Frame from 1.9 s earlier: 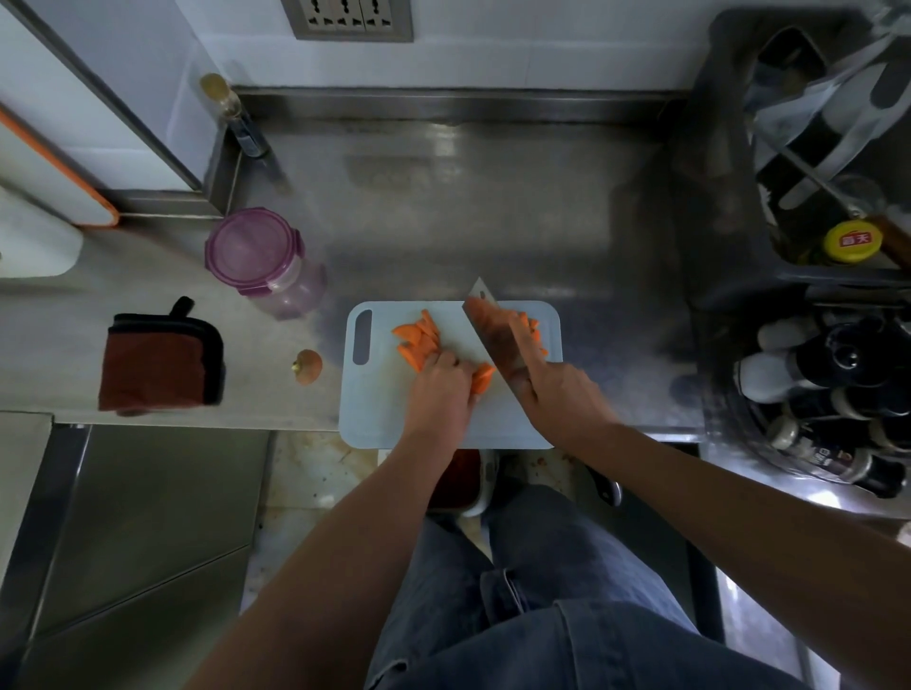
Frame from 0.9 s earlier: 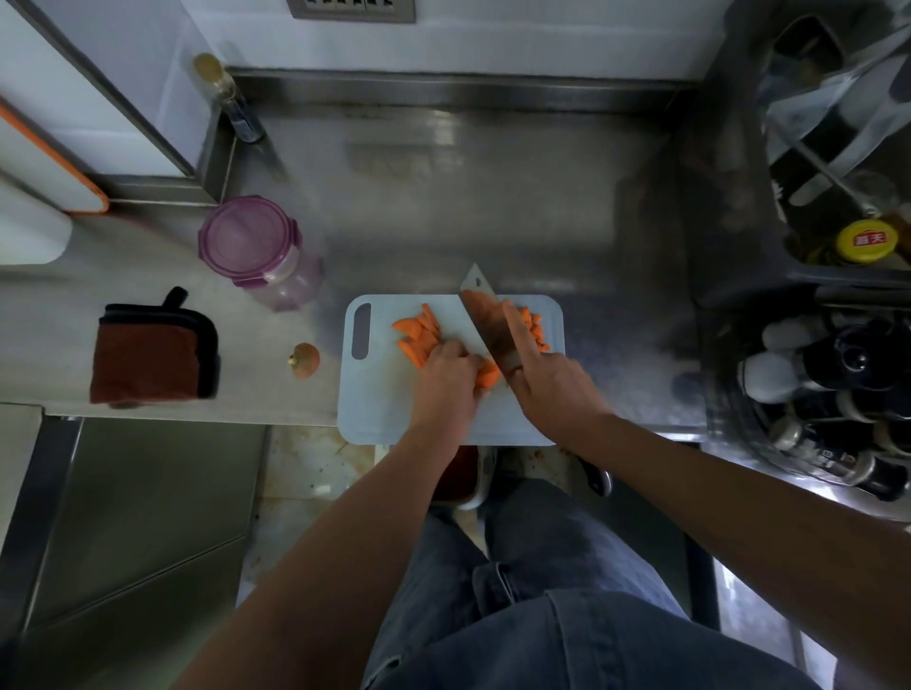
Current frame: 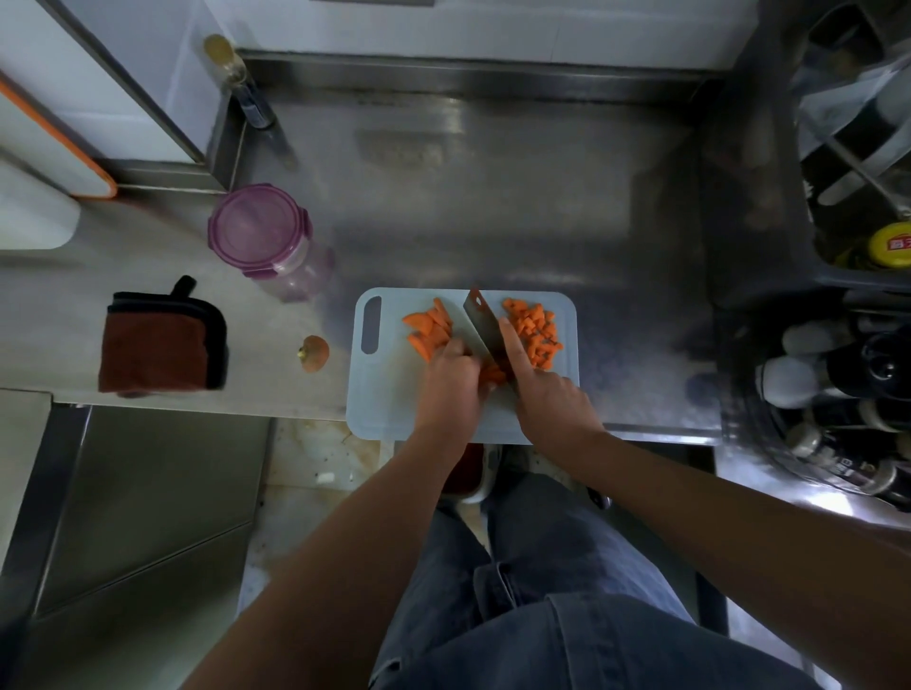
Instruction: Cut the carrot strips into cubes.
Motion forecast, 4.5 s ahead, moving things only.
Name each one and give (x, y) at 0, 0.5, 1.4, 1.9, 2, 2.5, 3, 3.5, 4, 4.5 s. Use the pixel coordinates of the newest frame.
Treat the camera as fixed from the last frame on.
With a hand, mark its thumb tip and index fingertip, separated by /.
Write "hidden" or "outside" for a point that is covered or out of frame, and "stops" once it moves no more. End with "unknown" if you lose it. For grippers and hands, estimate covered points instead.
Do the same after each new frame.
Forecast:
cleaver with black handle: (494, 341) (501, 342) (500, 333) (490, 347) (488, 347) (496, 335) (486, 344) (491, 341) (496, 364) (505, 370)
left hand: (485, 376)/(483, 361) (484, 373)/(484, 367) (482, 375)/(484, 365) (475, 373)/(486, 374) (479, 374)/(488, 375) (477, 370)/(478, 368) (471, 370)/(480, 374) (475, 371)/(477, 371) (446, 382)/(446, 379) (427, 401)/(429, 382)
right hand: (526, 390)/(514, 314) (518, 379)/(515, 305) (519, 369)/(519, 298) (516, 400)/(505, 318) (514, 403)/(502, 320) (518, 374)/(515, 301) (513, 401)/(504, 318) (515, 386)/(513, 311) (512, 393)/(514, 322) (522, 397)/(525, 330)

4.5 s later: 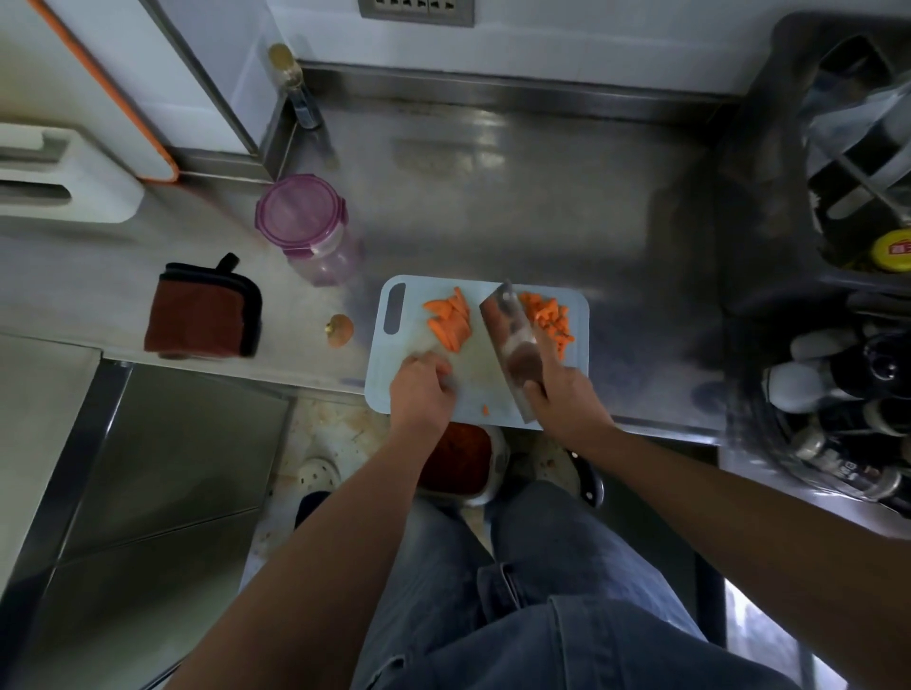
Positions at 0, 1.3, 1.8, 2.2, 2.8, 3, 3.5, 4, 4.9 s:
cleaver with black handle: (517, 354) (580, 322) (550, 327) (512, 333) (515, 330) (514, 328) (512, 327) (500, 316) (447, 329)
stack of carrot slices: hidden hidden hidden hidden (447, 334) (444, 332) (430, 336) (416, 350) (394, 346)
left hand: (441, 382)/(444, 365) (510, 340)/(506, 308) (507, 375)/(494, 305) (440, 353)/(419, 310) (460, 340)/(433, 317) (457, 346)/(439, 329) (445, 348)/(435, 328) (418, 342)/(408, 342) (401, 362)/(394, 354)
right hand: (531, 380)/(538, 317) (585, 341)/(588, 316) (555, 346)/(558, 320) (528, 353)/(529, 310) (526, 350)/(526, 316) (528, 348)/(526, 314) (526, 348)/(524, 311) (519, 340)/(513, 302) (459, 366)/(453, 327)

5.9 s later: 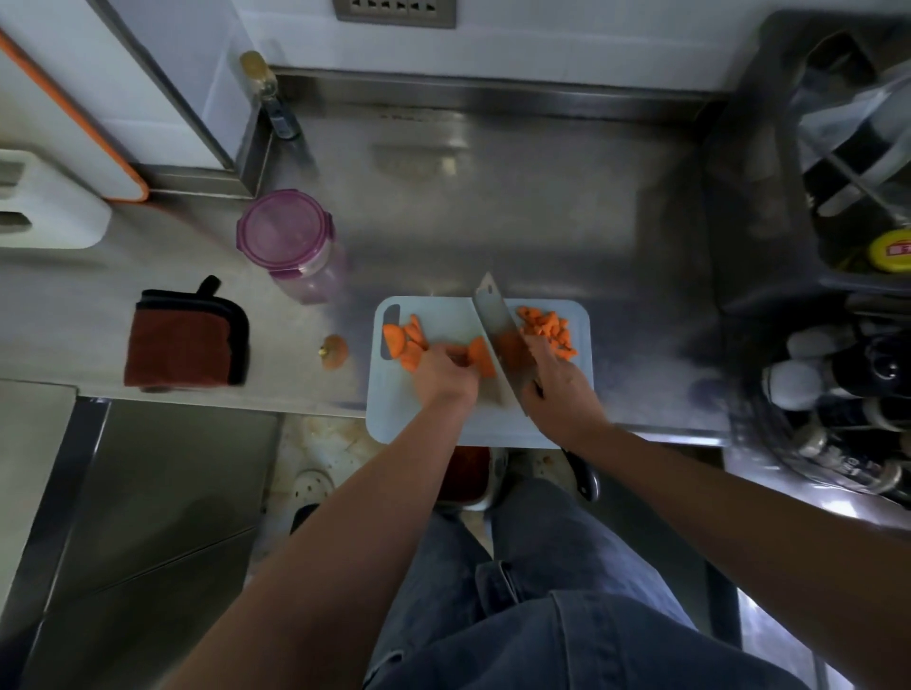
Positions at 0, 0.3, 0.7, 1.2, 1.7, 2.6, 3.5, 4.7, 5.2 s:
cleaver with black handle: (508, 346) (500, 349) (508, 340) (562, 326) (532, 331) (497, 344) (485, 342) (478, 343) (477, 345)
stack of carrot slices: (480, 359) (484, 360) (487, 368) (531, 361) (495, 371) (488, 367) (485, 370) (483, 374) (480, 376)
left hand: (481, 353)/(480, 358) (483, 349)/(483, 360) (478, 358)/(477, 359) (537, 356)/(540, 342) (487, 328)/(476, 339) (479, 364)/(474, 381) (476, 376)/(475, 375) (476, 361)/(475, 373) (472, 370)/(475, 373)
right hand: (530, 380)/(518, 332) (525, 384)/(513, 334) (532, 373)/(521, 328) (579, 356)/(571, 323) (548, 353)/(540, 313) (522, 375)/(503, 302) (519, 389)/(496, 312) (518, 391)/(483, 309) (517, 392)/(487, 316)

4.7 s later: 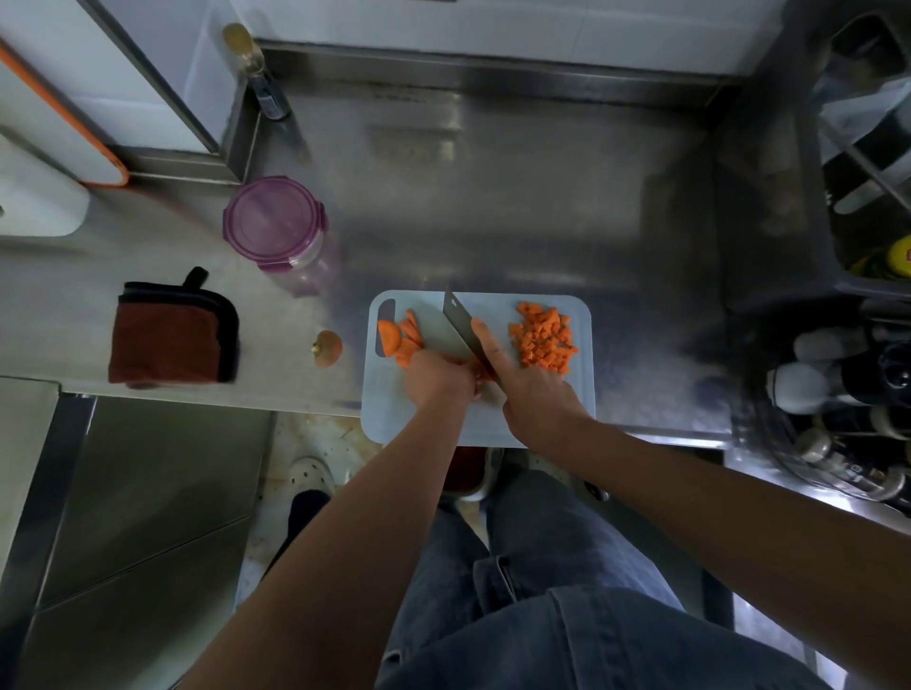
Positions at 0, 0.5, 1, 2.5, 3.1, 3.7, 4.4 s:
cleaver with black handle: (477, 343) (476, 346) (519, 313) (491, 339) (489, 337) (483, 334) (482, 344)
right hand: (518, 392)/(483, 309) (517, 394)/(487, 316) (536, 348)/(539, 263) (522, 386)/(506, 308) (517, 380)/(500, 301) (510, 382)/(500, 306) (513, 395)/(493, 310)

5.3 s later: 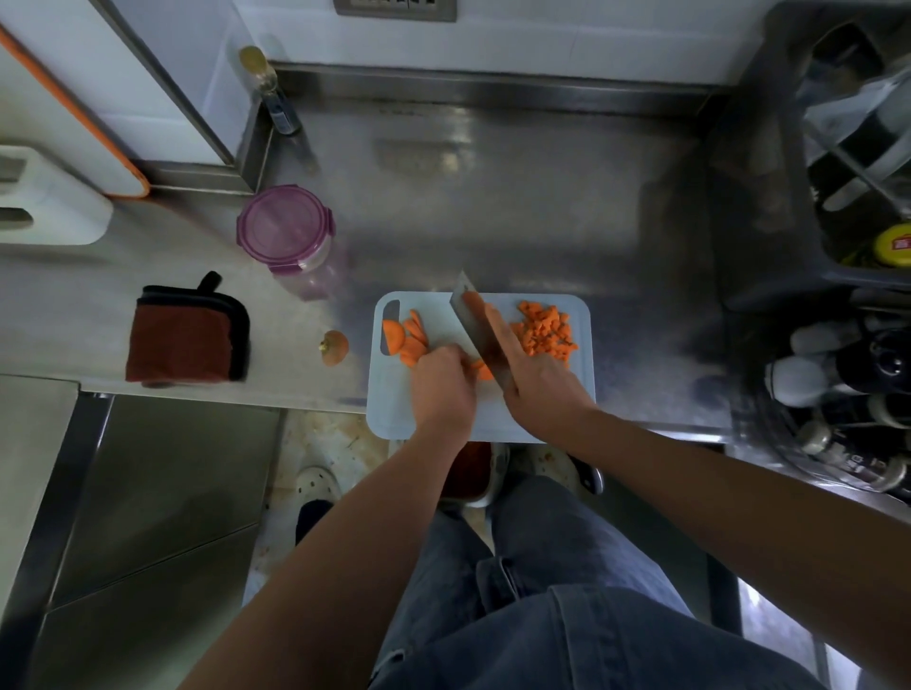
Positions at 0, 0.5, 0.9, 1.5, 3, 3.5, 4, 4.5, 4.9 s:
cleaver with black handle: (485, 336) (478, 339) (477, 338) (478, 340) (473, 336) (492, 344) (481, 358) (476, 358) (509, 342)
left hand: (465, 363)/(468, 369) (460, 369)/(471, 372) (463, 367)/(469, 368) (466, 364)/(466, 361) (465, 373)/(470, 371) (457, 375)/(462, 373) (461, 376)/(460, 379) (449, 389)/(452, 395) (449, 395)/(450, 395)
right hand: (511, 377)/(494, 297) (512, 395)/(490, 313) (505, 382)/(494, 306) (504, 388)/(490, 306) (499, 387)/(489, 309) (511, 378)/(509, 304) (500, 392)/(493, 318) (497, 396)/(489, 321) (527, 382)/(526, 302)

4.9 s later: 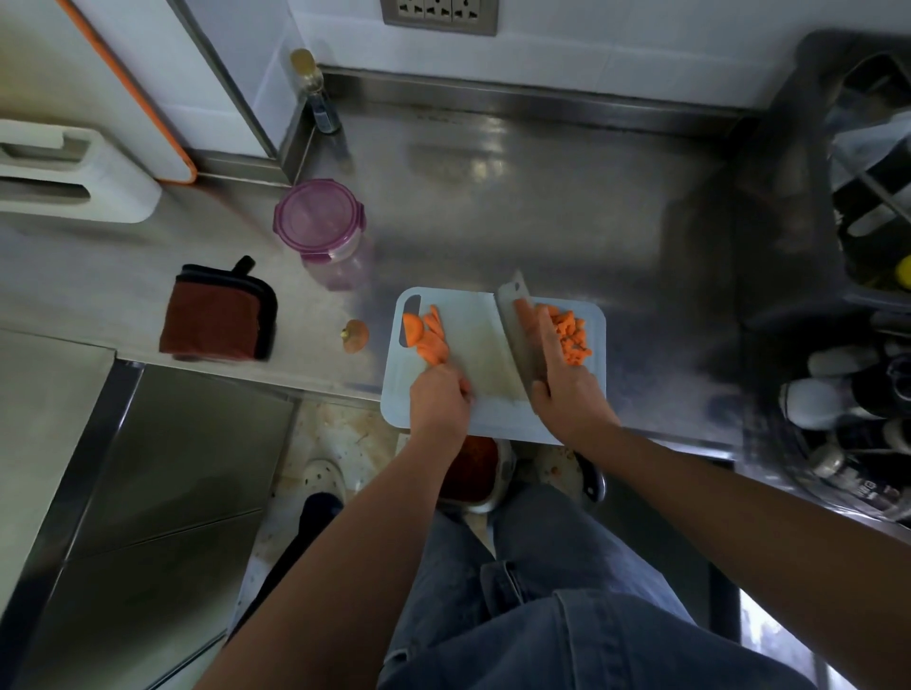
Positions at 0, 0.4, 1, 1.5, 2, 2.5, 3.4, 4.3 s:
cleaver with black handle: (524, 341) (506, 336) (498, 323) (497, 322) (497, 325) (496, 329) (498, 332) (526, 343)
half-round carrot slice: (413, 329) (413, 329) (414, 328) (405, 321) (422, 353) (431, 362) (445, 358) (484, 360)
left hand: (462, 390)/(463, 390) (453, 366)/(448, 373) (403, 330)/(410, 291) (395, 315)/(393, 314) (414, 361)/(409, 360) (419, 367)/(418, 360) (453, 354)/(435, 360) (487, 342)/(480, 366)
right hand: (539, 382)/(544, 303) (521, 369)/(528, 301) (496, 346)/(509, 325) (497, 351)/(509, 334) (494, 353)/(507, 336) (492, 357)/(504, 341) (501, 363)/(512, 341) (544, 375)/(544, 349)

